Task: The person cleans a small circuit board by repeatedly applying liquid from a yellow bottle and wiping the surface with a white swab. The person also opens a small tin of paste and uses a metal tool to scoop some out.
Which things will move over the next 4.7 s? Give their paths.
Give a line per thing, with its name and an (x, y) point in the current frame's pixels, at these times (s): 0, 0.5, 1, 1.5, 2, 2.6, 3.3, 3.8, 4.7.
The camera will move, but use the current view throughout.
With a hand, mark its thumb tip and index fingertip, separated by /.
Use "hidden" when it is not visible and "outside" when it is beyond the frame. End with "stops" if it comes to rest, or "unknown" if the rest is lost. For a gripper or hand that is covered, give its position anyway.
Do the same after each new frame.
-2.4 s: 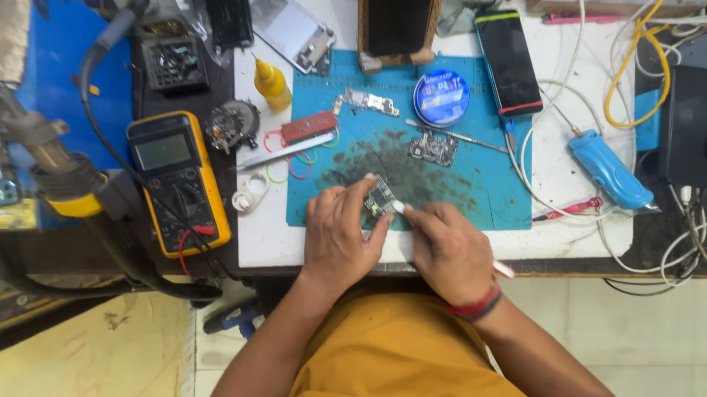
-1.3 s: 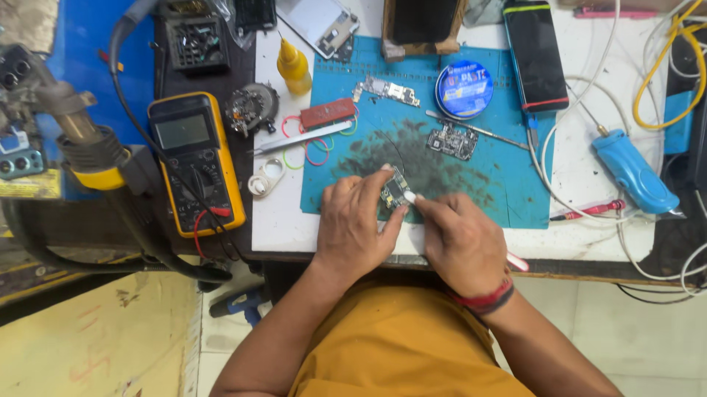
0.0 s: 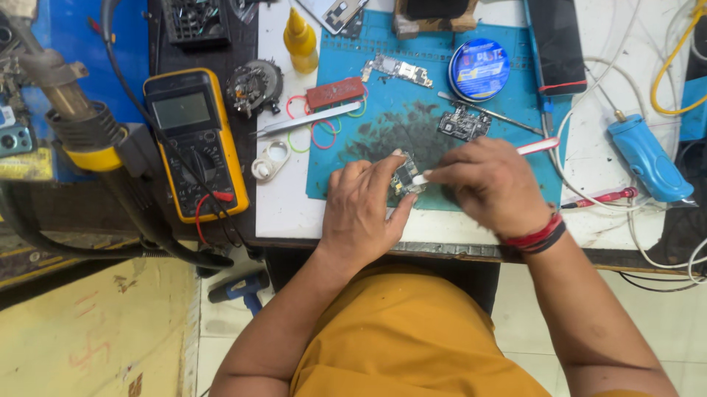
white and red cleaning brush: (486, 161) (460, 173) (497, 199) (491, 201) (471, 197) (471, 199) (467, 199) (494, 197) (501, 213)
right hand: (449, 190)/(421, 179) (429, 206)/(406, 191) (464, 186)/(466, 176) (446, 201)/(440, 195) (437, 197)/(429, 190) (438, 200)/(432, 190) (429, 201)/(425, 188) (439, 199)/(431, 192) (462, 193)/(463, 183)

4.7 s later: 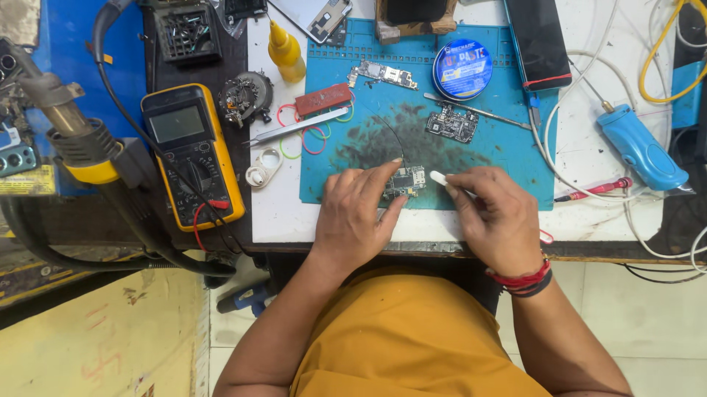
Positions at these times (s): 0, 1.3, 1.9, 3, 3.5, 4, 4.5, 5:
white and red cleaning brush: (492, 207) (479, 217) (490, 189) (493, 160) (473, 173) (519, 170) (508, 185) (507, 182)
left hand: (403, 202)/(397, 160) (409, 202)/(404, 184) (407, 203)/(406, 169) (404, 201)/(407, 170) (405, 202)/(408, 170) (404, 204)/(406, 172) (412, 208)/(399, 156) (399, 207)/(395, 154)
right hand: (452, 189)/(452, 180) (435, 209)/(423, 187) (451, 193)/(439, 181) (451, 188)/(429, 174) (445, 196)/(426, 180) (472, 178)/(462, 165) (470, 176)/(469, 165) (467, 174)/(468, 164)

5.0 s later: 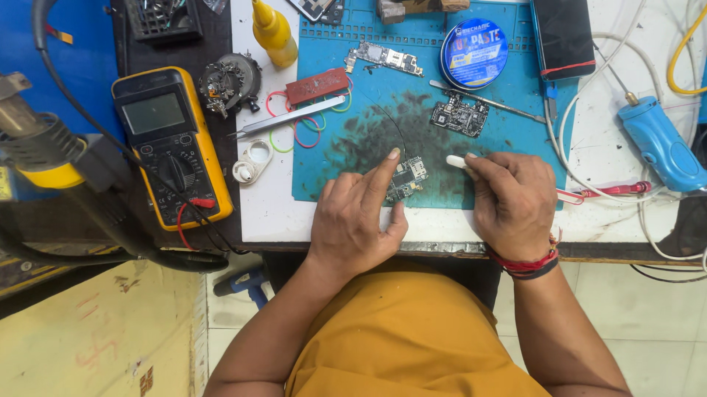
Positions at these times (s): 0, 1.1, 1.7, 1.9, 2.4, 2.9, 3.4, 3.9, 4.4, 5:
small circuit board with black wire: (408, 179) (410, 165) (405, 169) (406, 166) (401, 162) stops
yellow squeeze bottle: (274, 35) (274, 35) (274, 35) (274, 35) (274, 35) (290, 49) (357, 139) (357, 141) (355, 140) (350, 130)
left hand: (397, 205)/(393, 150) (404, 189)/(403, 153) (403, 197)/(396, 135) (410, 192)/(410, 130) (307, 78)/(228, 32) (316, 49)/(284, 11) (345, 132)/(362, 109) (344, 128)/(355, 114) (346, 126)/(354, 114) (339, 113)/(348, 105)

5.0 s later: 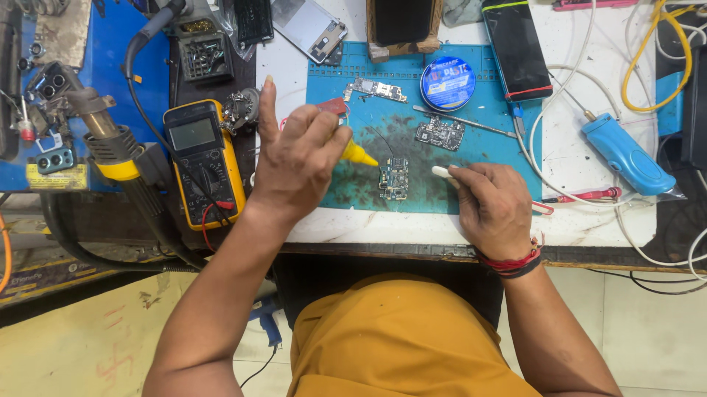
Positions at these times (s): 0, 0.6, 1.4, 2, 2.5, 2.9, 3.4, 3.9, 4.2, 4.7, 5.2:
white and red cleaning brush: (493, 191) (491, 193) (460, 190) (458, 199) (462, 194) (458, 190) (460, 192) (467, 189) (468, 186) (439, 191) (453, 181)
yellow squeeze bottle: (344, 148) (267, 74) stops
left hand: (336, 136)/(344, 129) (289, 84)/(264, 50) (398, 201)/(377, 130) (396, 201)/(383, 135) (399, 204)/(385, 137) (398, 208)/(387, 139) (399, 208)/(387, 140) (398, 208)/(385, 142) (399, 208)/(385, 142) (397, 211)/(387, 145) (396, 212)/(382, 141)
right hand: (455, 179)/(455, 170) (454, 182)/(453, 172) (425, 183)/(419, 171) (414, 205)/(404, 196) (420, 207)/(406, 198) (425, 199)/(412, 190) (420, 202)/(411, 195) (418, 203)/(406, 197) (417, 202)/(404, 196) (410, 202)/(399, 194) (408, 191)/(399, 182)

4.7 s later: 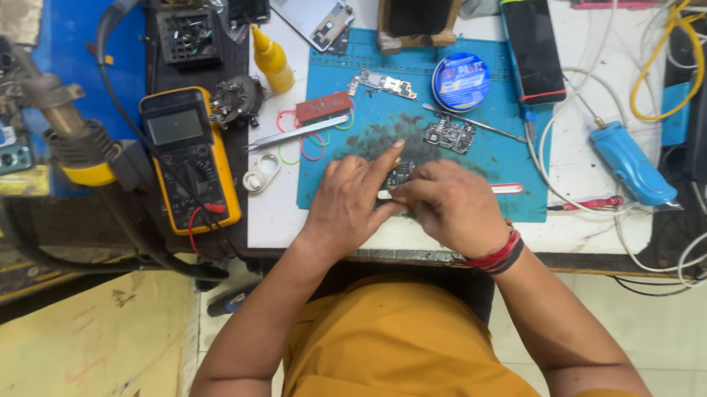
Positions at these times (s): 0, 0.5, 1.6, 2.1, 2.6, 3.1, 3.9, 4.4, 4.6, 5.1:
white and red cleaning brush: (451, 192) (466, 183) (459, 197) (480, 195) (470, 197) (478, 189) (478, 200) (479, 189) (462, 183) (491, 174)
right hand: (419, 202)/(408, 194) (417, 190)/(409, 181) (416, 190)/(413, 184) (433, 195)/(424, 188) (433, 197)/(424, 190) (437, 187)/(430, 181) (436, 182)/(429, 176) (431, 193)/(425, 186) (429, 185)/(420, 177) (431, 181)/(425, 175)

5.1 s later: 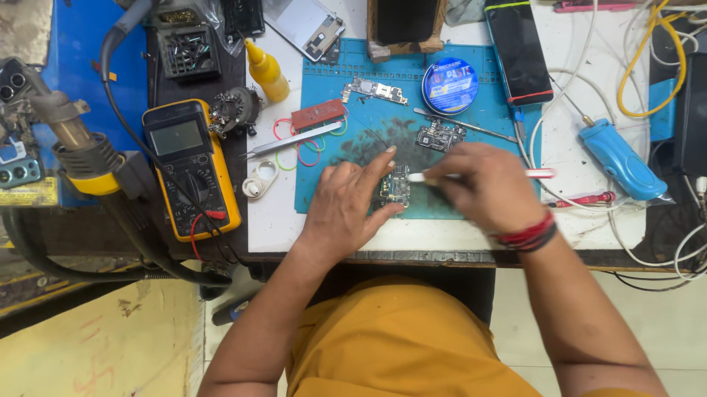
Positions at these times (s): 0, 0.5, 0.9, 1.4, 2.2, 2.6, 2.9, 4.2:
white and red cleaning brush: (481, 175) (460, 197) (471, 198) (474, 205) (459, 201) (477, 199) (470, 199) (467, 175)
right hand: (423, 185)/(418, 178) (422, 199)/(414, 193) (423, 192)/(418, 185) (422, 200)/(416, 192) (419, 209)/(411, 201) (420, 200)/(416, 193) (418, 198)/(416, 193) (425, 179)/(417, 174)

